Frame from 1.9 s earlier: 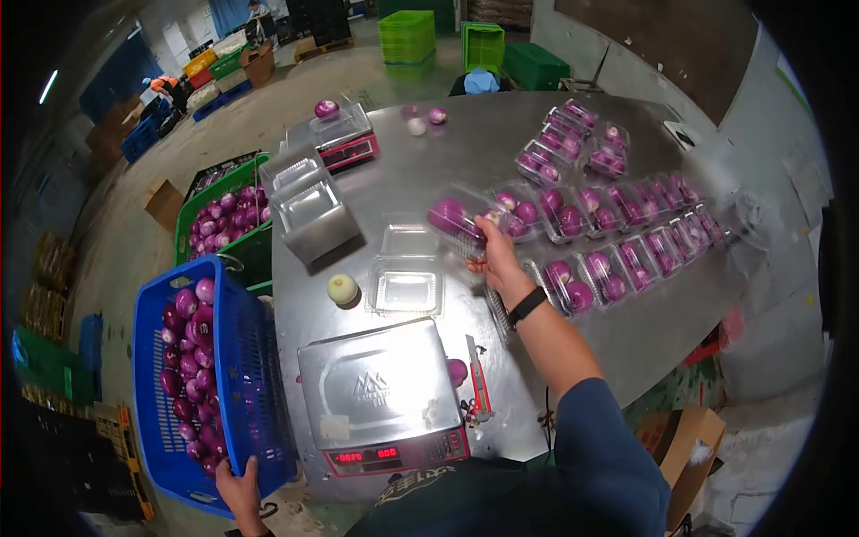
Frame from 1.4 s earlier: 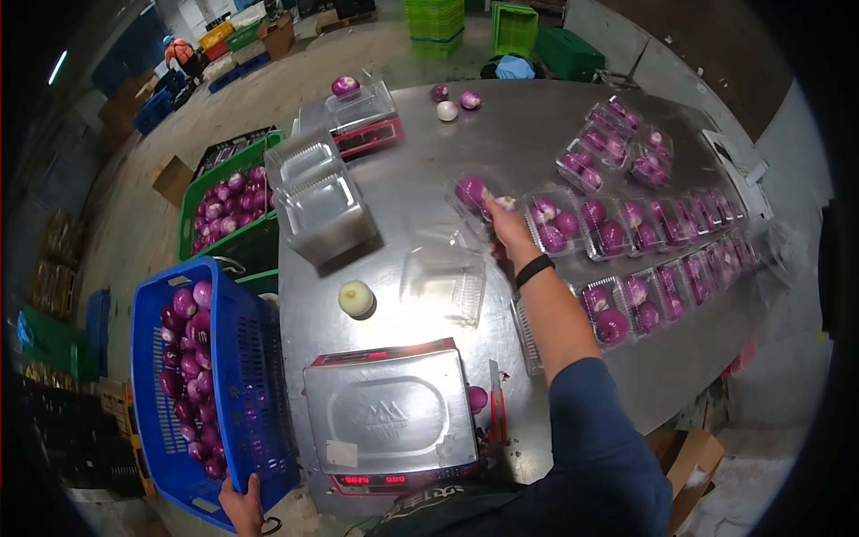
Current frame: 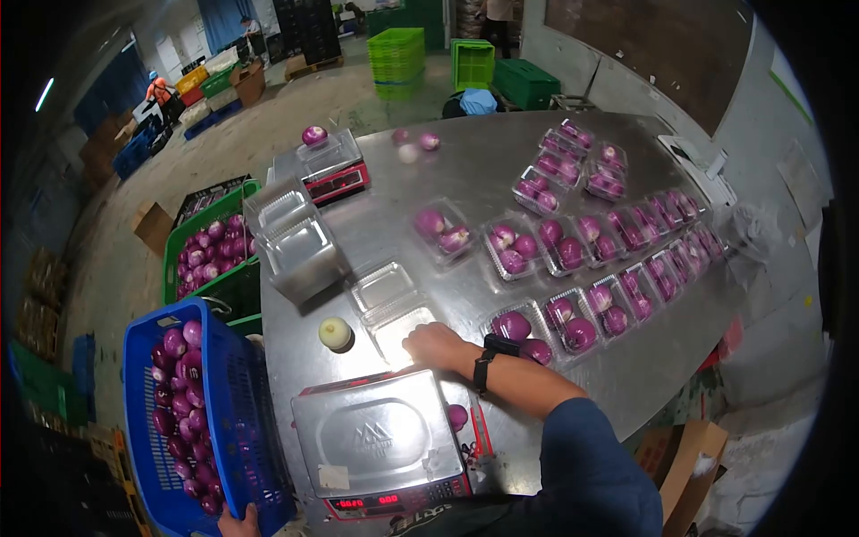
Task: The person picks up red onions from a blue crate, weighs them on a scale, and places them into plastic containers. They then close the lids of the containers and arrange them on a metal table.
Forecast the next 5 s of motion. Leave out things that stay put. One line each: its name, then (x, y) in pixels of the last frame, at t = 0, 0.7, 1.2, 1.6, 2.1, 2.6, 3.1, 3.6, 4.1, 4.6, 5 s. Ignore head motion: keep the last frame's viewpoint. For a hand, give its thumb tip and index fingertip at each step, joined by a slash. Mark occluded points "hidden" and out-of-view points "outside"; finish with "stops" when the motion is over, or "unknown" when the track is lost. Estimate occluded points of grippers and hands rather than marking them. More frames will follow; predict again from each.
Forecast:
clear clamshell pack of red onions: (442, 231) (438, 228) (465, 238) (485, 246) (507, 256) (536, 254) stops
blue crate of red onions: (204, 419) (207, 415) (209, 412) (211, 410) (212, 407) (206, 413) (202, 426) (187, 434) (186, 437) (193, 445) (193, 445)
clear plastic clamshell container: (397, 317) (409, 308) (409, 308) (409, 308) (409, 308) (409, 308) (415, 299) (417, 304) (412, 316) (384, 412) (393, 410)
red onion: hidden hidden hidden hidden hidden hidden hidden hidden hidden (194, 477) (224, 453)
right hand: (421, 355)/(419, 351) (428, 248)/(440, 218) unknown

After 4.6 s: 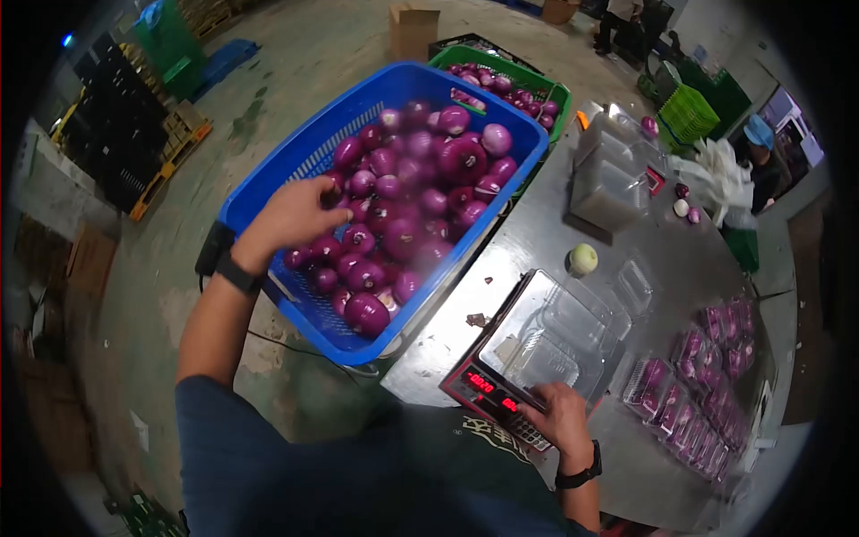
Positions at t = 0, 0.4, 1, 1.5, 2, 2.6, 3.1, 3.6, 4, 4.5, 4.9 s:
clear plastic clamshell container: (561, 342) (560, 347) (560, 347) (560, 347) (560, 347) (560, 347) (560, 347) (560, 347) (560, 347) (559, 357) (550, 364)
red onion: (403, 238) (398, 238) (409, 170) (564, 334) (552, 366) stops
red onion: hidden hidden hidden (424, 233) (427, 234) (525, 390) (602, 400) (598, 388) (580, 383) stops
left hand: (349, 219)/(337, 202) (395, 250)/(409, 219) (409, 158)/(429, 162) (441, 239)/(435, 219) (429, 252)/(442, 229) (510, 424)/(559, 361) (550, 395)/(565, 353) (562, 398)/(577, 362) (561, 395)/(570, 347) (523, 392)/(521, 376) (519, 379)/(514, 374)
right hand: (528, 408)/(537, 392) (533, 391)/(544, 381) (512, 327)/(541, 296) (532, 336)/(579, 306) (578, 382)/(612, 371) (530, 432)/(551, 354) (587, 416)/(627, 390) (581, 404)/(625, 380) (572, 398)/(605, 377) (616, 382)/(641, 356) (572, 422)/(581, 407)

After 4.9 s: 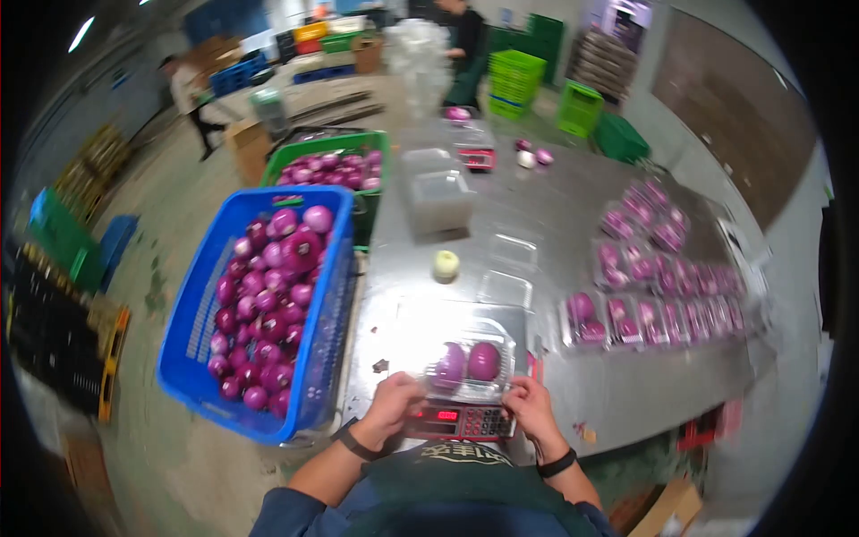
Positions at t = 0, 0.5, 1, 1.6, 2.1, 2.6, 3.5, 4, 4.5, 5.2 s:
blue crate of red onions: (259, 309) (259, 309) (259, 309) (281, 299) (276, 299) (272, 299) (281, 317) (284, 333) (277, 333) (277, 310)
clear plastic clamshell container: (467, 362) (471, 359) (497, 350) (566, 236) (600, 213) stops
red onion: (448, 365) (461, 356) (489, 341) (560, 223) (557, 212) (557, 212) hidden hidden hidden hidden
red onion: (483, 361) (498, 357) (523, 347) (574, 240) (570, 228) (570, 228) hidden hidden hidden hidden
left hand: (422, 390)/(414, 388) (436, 381)/(434, 362) (457, 362)/(453, 347) (312, 356)/(291, 355) unknown
right hand: (503, 397)/(506, 380) (514, 386)/(524, 367) (532, 341)/(540, 328) (583, 227)/(595, 238) unknown

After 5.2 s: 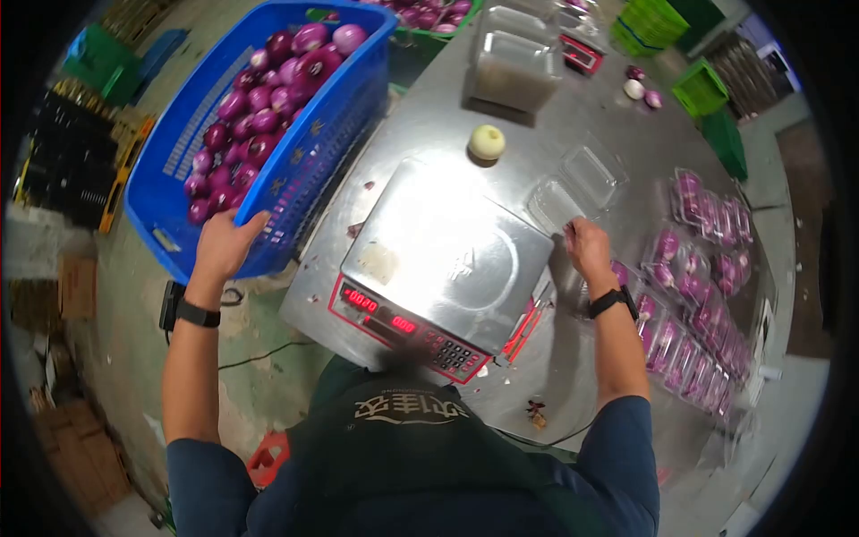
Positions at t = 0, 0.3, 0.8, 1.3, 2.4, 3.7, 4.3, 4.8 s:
blue crate of red onions: (262, 134) (261, 130) (247, 144) (253, 136) stops
clear plastic clamshell container: (574, 192) (575, 182) (464, 251) (464, 239) (464, 239) (464, 239) (464, 239) (459, 247)
red onion: hidden hidden hidden hidden (255, 178) (497, 300) (478, 272) (469, 284)
red onion: hidden hidden hidden hidden hidden (222, 219) (425, 275) (414, 272)
left hand: (266, 215)/(252, 226) (266, 220)/(253, 229) (238, 215)/(241, 218) (210, 161)/(213, 154) (213, 174)/(247, 162) (168, 221)/(236, 161) (431, 304)/(431, 255) (393, 302)/(382, 248)
right hand: (568, 230)/(572, 230) (560, 230)/(566, 229) (447, 336)/(458, 319) (441, 359)/(449, 355) (221, 228)/(274, 150) (453, 330)/(523, 270) (463, 297)/(488, 262) (513, 243)/(554, 235)

